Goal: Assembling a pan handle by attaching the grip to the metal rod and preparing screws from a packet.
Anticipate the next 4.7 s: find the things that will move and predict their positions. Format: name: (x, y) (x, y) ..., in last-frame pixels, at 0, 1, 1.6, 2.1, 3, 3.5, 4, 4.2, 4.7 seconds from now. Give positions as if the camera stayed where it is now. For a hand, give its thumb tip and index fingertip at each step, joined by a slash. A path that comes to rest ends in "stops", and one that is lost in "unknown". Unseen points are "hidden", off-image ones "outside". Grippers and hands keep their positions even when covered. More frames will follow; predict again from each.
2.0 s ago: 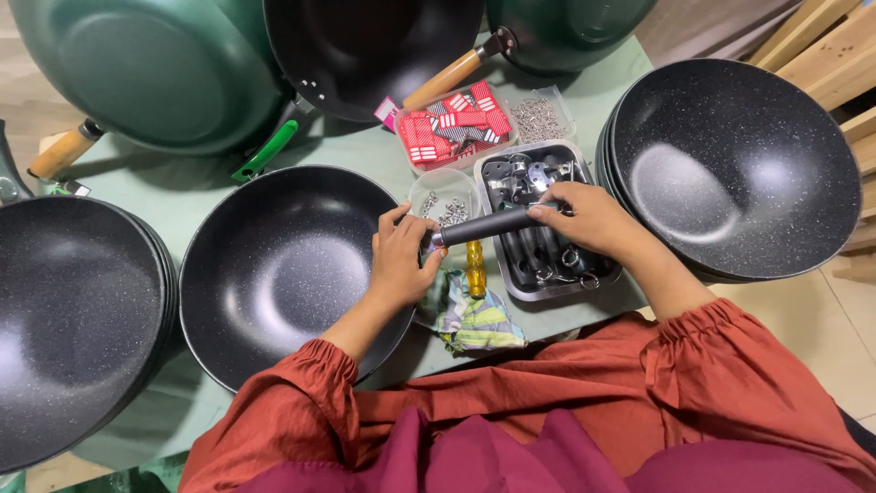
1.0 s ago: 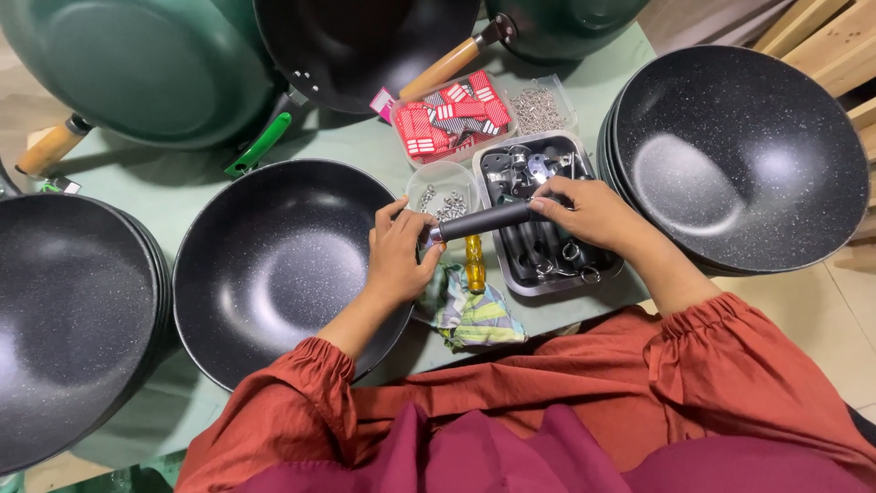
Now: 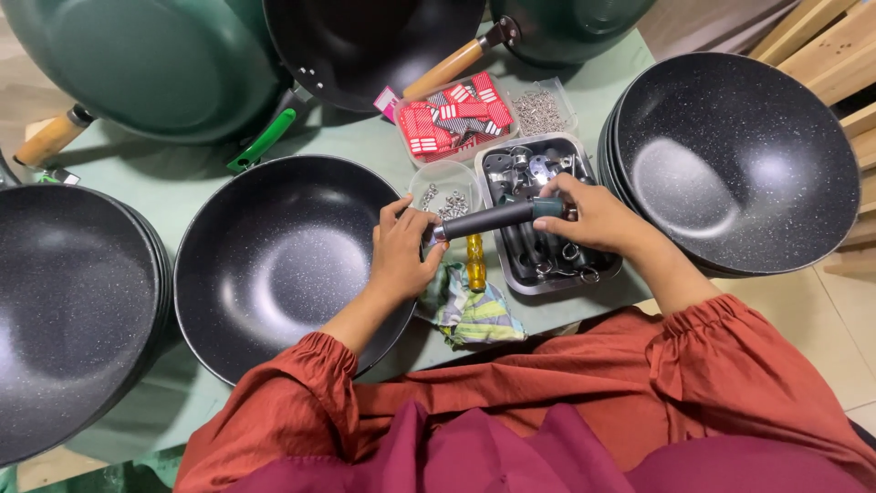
right hand: (538, 225)/(544, 197) (540, 217)/(540, 190) (557, 206)/(543, 178) (565, 186)/(559, 189) (566, 192)/(558, 199) (567, 199)/(560, 180) (568, 197)/(554, 180) (567, 200)/(554, 181) (565, 185)/(556, 197)

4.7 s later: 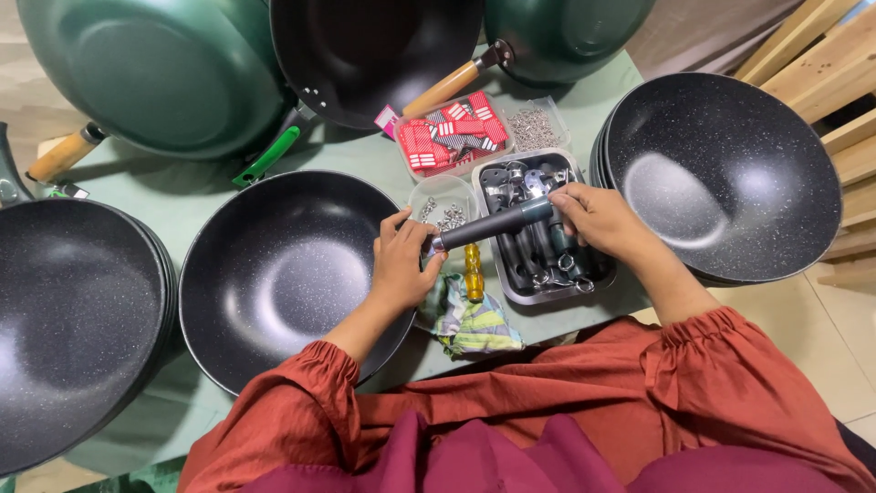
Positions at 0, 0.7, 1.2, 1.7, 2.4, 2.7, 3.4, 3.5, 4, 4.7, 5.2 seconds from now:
right hand: (560, 198)/(551, 209) (563, 199)/(562, 221) (566, 199)/(553, 200) (572, 199)/(552, 193) (565, 215)/(550, 188) (564, 220)/(550, 189) (559, 215)/(549, 197) (559, 214)/(547, 194) (564, 200)/(551, 195) (560, 194)/(552, 192) (559, 195)/(552, 193)

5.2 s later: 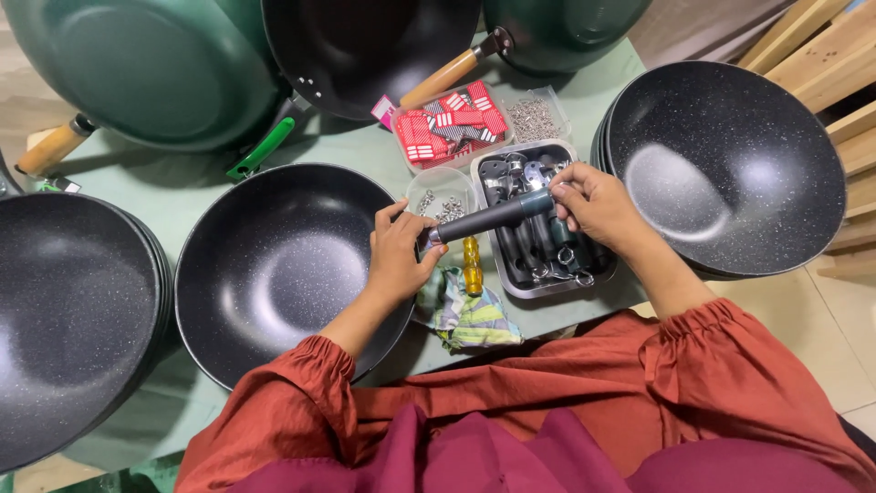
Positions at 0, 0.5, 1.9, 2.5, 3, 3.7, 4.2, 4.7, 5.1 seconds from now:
right hand: (557, 187)/(551, 185) (560, 198)/(548, 184) (561, 211)/(548, 187) (556, 213)/(544, 194) (555, 207)/(543, 191) (558, 210)/(547, 186) (558, 203)/(549, 189) (558, 198)/(555, 211) (559, 196)/(552, 191)

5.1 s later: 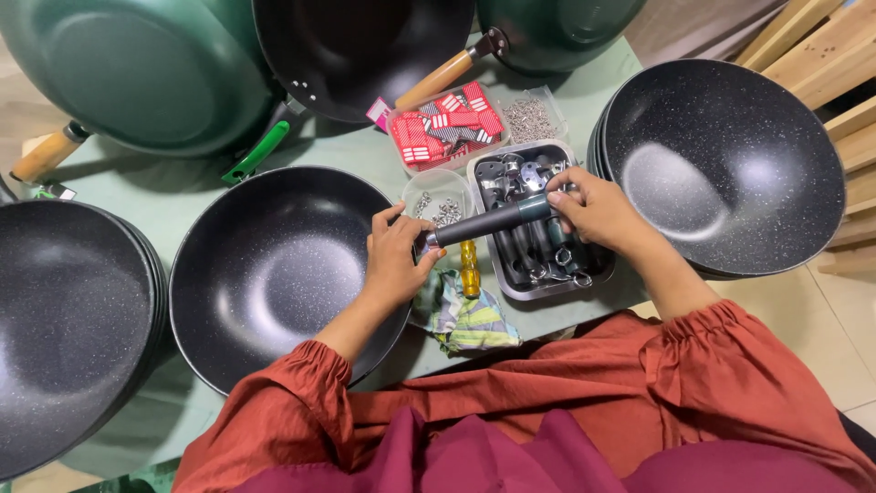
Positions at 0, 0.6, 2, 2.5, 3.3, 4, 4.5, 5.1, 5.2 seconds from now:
right hand: (557, 196)/(549, 191) (556, 206)/(547, 209) (563, 194)/(546, 196) (562, 191)/(551, 193) (562, 192)/(551, 199) (562, 193)/(550, 196) (561, 191)/(550, 191) stops

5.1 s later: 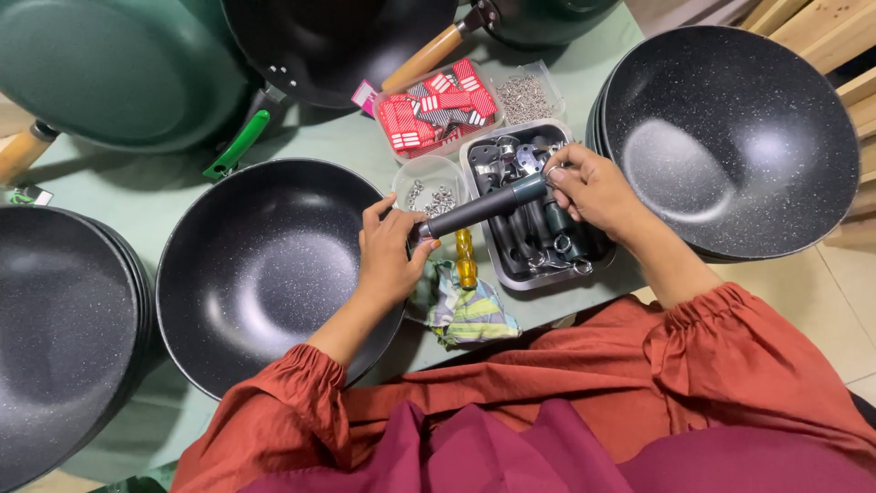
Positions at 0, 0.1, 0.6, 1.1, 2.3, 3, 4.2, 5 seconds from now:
right hand: (557, 173)/(547, 168) (558, 175)/(549, 169) (558, 169)/(547, 167) (554, 190)/(540, 158) (547, 181)/(551, 197) (553, 208)/(544, 182) (554, 216)/(543, 179) (552, 188)/(553, 210)

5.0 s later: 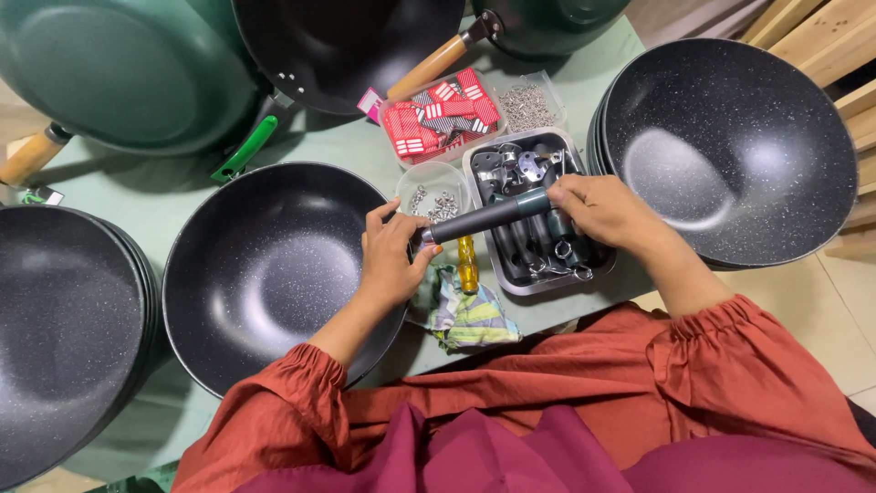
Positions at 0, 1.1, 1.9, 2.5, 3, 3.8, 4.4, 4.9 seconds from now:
right hand: (555, 191)/(556, 213) (554, 183)/(550, 198) (558, 203)/(541, 176) (551, 203)/(544, 180) (550, 185)/(560, 204) (555, 184)/(549, 181) (554, 206)/(547, 181) (555, 211)/(546, 191)

